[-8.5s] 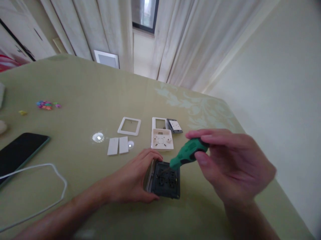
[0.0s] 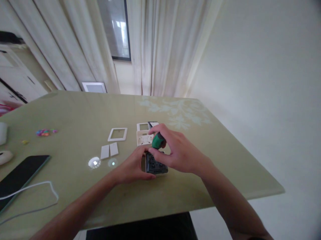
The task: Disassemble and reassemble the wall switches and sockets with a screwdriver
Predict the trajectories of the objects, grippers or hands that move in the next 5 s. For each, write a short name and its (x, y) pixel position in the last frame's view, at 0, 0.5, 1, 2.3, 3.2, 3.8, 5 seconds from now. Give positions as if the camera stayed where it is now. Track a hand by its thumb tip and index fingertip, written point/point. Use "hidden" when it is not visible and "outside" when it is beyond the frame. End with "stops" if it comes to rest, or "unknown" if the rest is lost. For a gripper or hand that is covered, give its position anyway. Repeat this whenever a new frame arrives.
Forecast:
green-handled screwdriver: (157, 143) (163, 134) (167, 133) (169, 134) (167, 137) (166, 139) (162, 140)
dark gray switch module: (157, 163) (162, 156) (162, 159) (144, 142) (137, 144) (136, 144) (141, 151)
left hand: (154, 174)/(154, 152) (160, 168)/(162, 145) (158, 170)/(164, 146) (149, 152)/(142, 128) (153, 160)/(145, 129) (152, 164)/(142, 128) (162, 173)/(147, 127)
right hand: (150, 149)/(148, 136) (155, 130)/(163, 130) (160, 132)/(165, 132) (177, 136)/(168, 134) (173, 138)/(163, 139) (173, 140)/(162, 141) (164, 142)/(156, 141)

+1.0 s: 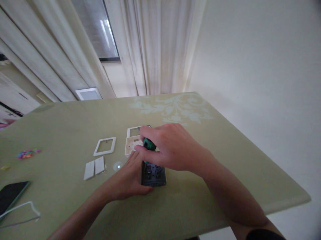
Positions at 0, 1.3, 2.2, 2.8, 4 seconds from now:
green-handled screwdriver: (148, 147) (156, 145) (155, 148) (153, 151) (149, 153)
dark gray switch module: (153, 173) (121, 163) (113, 165) (110, 167) (115, 176)
left hand: (149, 187)/(155, 156) (125, 177)/(121, 142) (132, 187)/(124, 144) (128, 196)/(119, 144) (143, 203)/(120, 144)
right hand: (138, 148)/(147, 145) (164, 147)/(155, 144) (161, 148)/(150, 150) (161, 152)/(149, 154) (151, 154)/(142, 155)

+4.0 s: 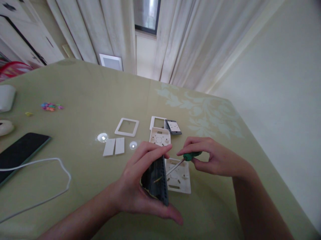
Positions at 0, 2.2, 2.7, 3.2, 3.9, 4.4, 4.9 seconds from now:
green-handled screwdriver: (185, 159) (192, 157) (207, 167) (227, 182) (218, 217) (202, 216) (203, 215)
dark gray switch module: (156, 179) (138, 151) (145, 154) (153, 158) (184, 177) (179, 180) (182, 178)
left hand: (182, 222)/(175, 146) (132, 128)/(145, 131) unknown
right hand: (187, 161)/(176, 158) (193, 154)/(196, 156) unknown

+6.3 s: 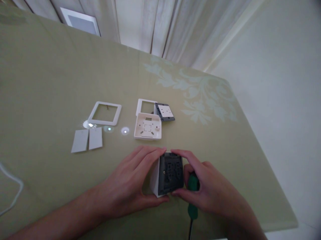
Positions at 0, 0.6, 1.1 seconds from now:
green-handled screwdriver: (193, 210) (196, 203) (203, 167)
dark gray switch module: (171, 173) (166, 169) (166, 168)
white square mounting box: (160, 175) (163, 170) (164, 170)
left hand: (165, 194)/(167, 152) (158, 183)/(164, 154) (158, 183)/(162, 154)
right hand: (174, 192)/(170, 155) (177, 179)/(178, 155) (210, 128)/(225, 155)

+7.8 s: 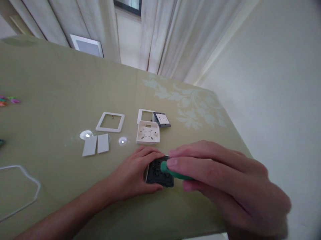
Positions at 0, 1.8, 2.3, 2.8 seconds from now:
green-handled screwdriver: (170, 169) (178, 172) (175, 171) (178, 169)
left hand: (161, 184)/(169, 158) (161, 185)/(166, 160) (160, 186)/(167, 161) (155, 186)/(164, 160)
right hand: (182, 178)/(168, 168) (184, 177)/(174, 169) (176, 180)/(177, 174) (181, 176)/(170, 160)

